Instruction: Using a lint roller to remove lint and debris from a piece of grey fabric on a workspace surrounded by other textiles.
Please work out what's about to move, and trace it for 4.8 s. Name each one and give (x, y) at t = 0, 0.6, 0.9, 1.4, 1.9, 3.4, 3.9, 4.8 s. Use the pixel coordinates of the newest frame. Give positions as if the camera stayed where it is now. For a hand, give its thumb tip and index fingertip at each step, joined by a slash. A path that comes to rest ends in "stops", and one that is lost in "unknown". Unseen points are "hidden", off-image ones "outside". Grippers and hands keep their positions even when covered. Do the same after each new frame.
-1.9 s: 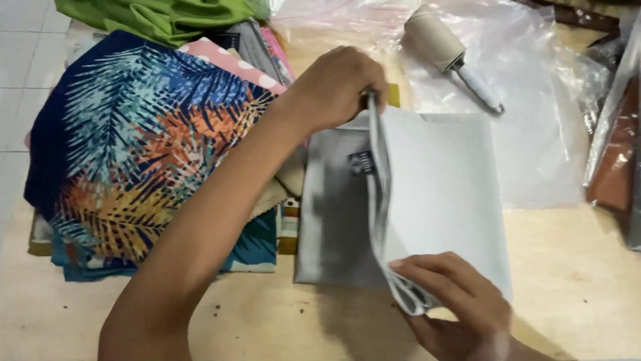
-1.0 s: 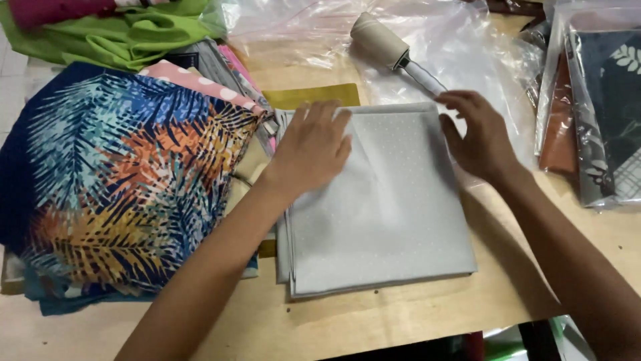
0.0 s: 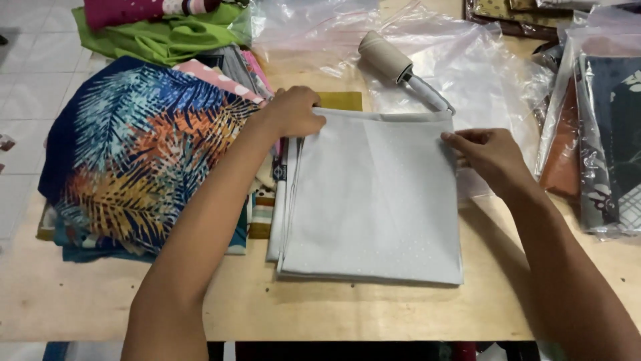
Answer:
folded grey fabric: (373, 196) (379, 189) (385, 193) (384, 191) stops
lint roller: (398, 68) (398, 68) (398, 68) (398, 68) (398, 68) (385, 41) (339, 106) (446, 107)
left hand: (319, 121)/(315, 111) (306, 113)/(316, 91) (317, 113)/(304, 103) (312, 108)/(312, 107) (295, 103)/(301, 101) (369, 253)/(395, 227) (357, 270)/(386, 248) (341, 160)/(324, 117)
right hand: (447, 140)/(452, 141) (449, 140)/(459, 126) (448, 141)/(458, 125) (433, 150)/(444, 119) (418, 166)/(423, 132) (416, 61)/(424, 68) (381, 112)/(371, 98) (484, 134)/(484, 125)

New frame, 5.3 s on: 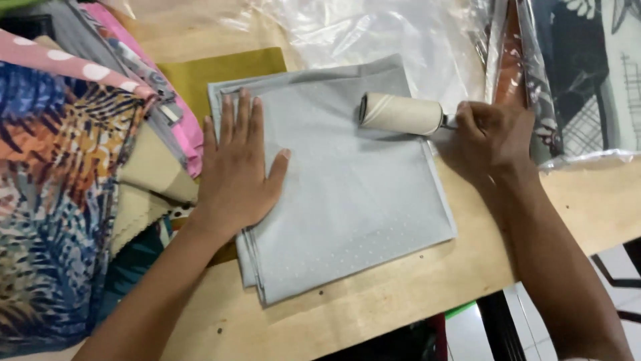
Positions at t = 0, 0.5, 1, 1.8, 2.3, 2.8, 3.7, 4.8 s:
lint roller: (416, 116) (474, 116) (457, 73) (465, 182) (485, 184) (485, 241) (457, 241) (447, 209)
left hand: (284, 153)/(252, 101) (284, 156)/(253, 103) (282, 171)/(252, 115) (412, 83)/(424, 66) (416, 89)/(428, 62) (416, 92)/(431, 65) (405, 86)/(417, 63) (400, 89)/(414, 65)
right hand: (460, 117)/(464, 124) (528, 113)/(522, 149) (503, 92)/(500, 119) (503, 134)/(515, 160) (519, 144)/(526, 164) (503, 191)/(515, 189) (483, 182)/(488, 184) (485, 161)/(474, 176)

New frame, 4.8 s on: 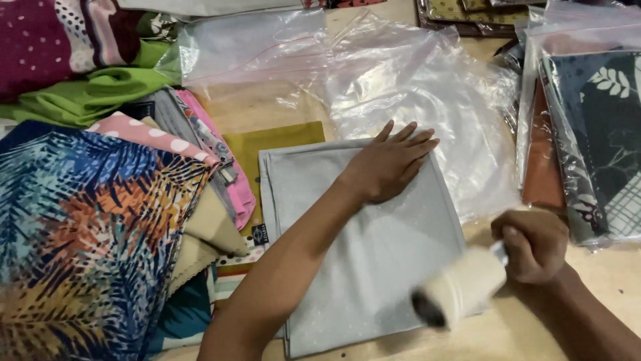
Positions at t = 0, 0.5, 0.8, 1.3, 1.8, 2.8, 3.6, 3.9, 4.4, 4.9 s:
lint roller: (469, 281) (449, 287) (432, 269) (431, 252) (425, 231) (443, 217) stops
stack of plastic-bagged fabrics with leaf print on top: (593, 140) (593, 140) (593, 140) (593, 140) (593, 140) outside outside outside outside outside
left hand: (420, 163)/(434, 141) (417, 162)/(434, 141) (417, 163)/(432, 139) (418, 163)/(432, 139) (417, 162)/(432, 140) (411, 145)/(427, 128) (408, 147)/(425, 131) (407, 149)/(425, 133) (412, 151)/(430, 139) (415, 162)/(429, 149)
right hand: (505, 236)/(497, 248) (492, 237)/(487, 249) (478, 237)/(473, 246) (473, 224)/(473, 239) (477, 208)/(485, 227) (585, 156)/(589, 139) (638, 160)/(627, 153) (617, 165)/(594, 145) (556, 172)/(577, 130) (474, 225)/(466, 201)

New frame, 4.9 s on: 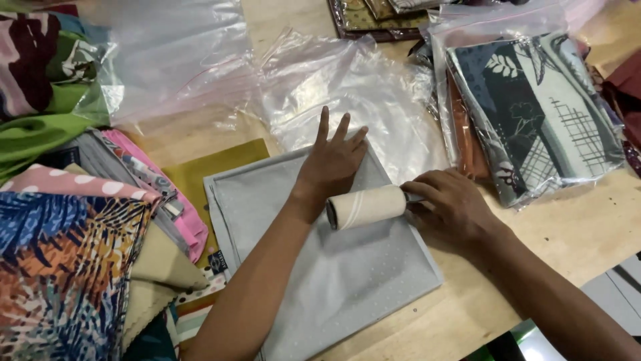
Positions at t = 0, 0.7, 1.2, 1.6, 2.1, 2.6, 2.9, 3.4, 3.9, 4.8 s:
lint roller: (381, 204) (406, 253) (410, 268) (398, 246) (403, 257) (400, 246) (411, 221) (415, 245) (415, 257) (431, 280)
right hand: (410, 203)/(400, 183) (423, 205)/(450, 222) (421, 213)/(446, 230) (419, 203)/(443, 223) (419, 204)/(445, 225) (422, 202)/(447, 222) (439, 187)/(448, 212) (442, 190)/(451, 213) (439, 195)/(449, 218) (436, 216)/(453, 230)

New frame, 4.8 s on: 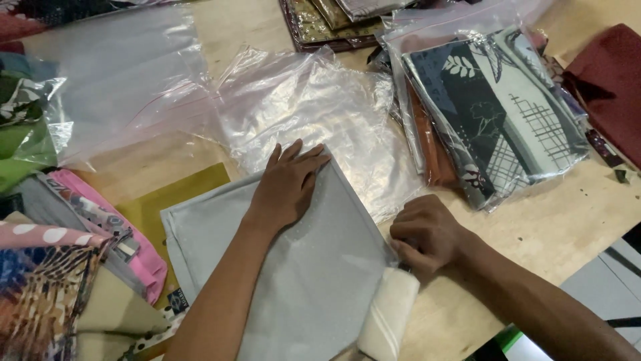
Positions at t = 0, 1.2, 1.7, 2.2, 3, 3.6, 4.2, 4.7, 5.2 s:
lint roller: (393, 303) (347, 198) (326, 186) (276, 149) (198, 117) (288, 316) (252, 243) (248, 231) (262, 267)
left hand: (313, 176)/(330, 158) (371, 342)/(384, 290) (361, 300)/(377, 285) unknown
right hand: (391, 236)/(412, 247) (370, 170)/(384, 183) (336, 158)/(347, 175) (305, 175)/(302, 155) (243, 140)/(247, 130) (299, 287)/(300, 264) (283, 263)/(291, 239) (282, 254)/(300, 239) (292, 260)/(311, 245)

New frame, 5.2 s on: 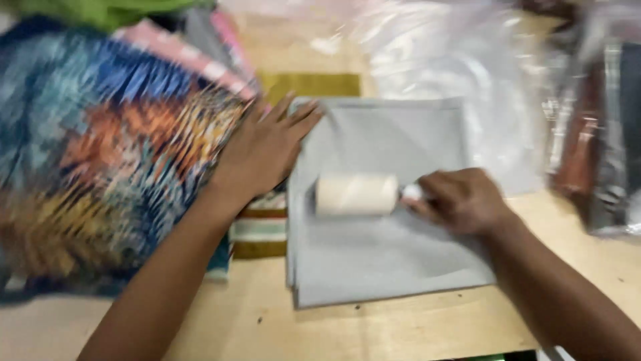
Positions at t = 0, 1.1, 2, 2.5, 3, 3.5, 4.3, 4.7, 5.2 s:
lint roller: (373, 195) (401, 160) (370, 111) (360, 124) (446, 37) (377, 163) (366, 204) (367, 237) (373, 179)
left hand: (296, 143)/(320, 109) (423, 300)/(455, 278) (415, 303)/(449, 287) (416, 303)/(451, 283) (399, 239)/(436, 202) (291, 139)/(296, 109) (290, 136)/(293, 105) stops
right hand: (409, 200)/(431, 195) (440, 170)/(449, 152) (402, 122)/(421, 128) (413, 139)/(413, 112) (471, 99)/(471, 84) (419, 180)/(425, 163) (410, 216)/(419, 206) (409, 231)/(419, 210) (406, 205)/(428, 190)

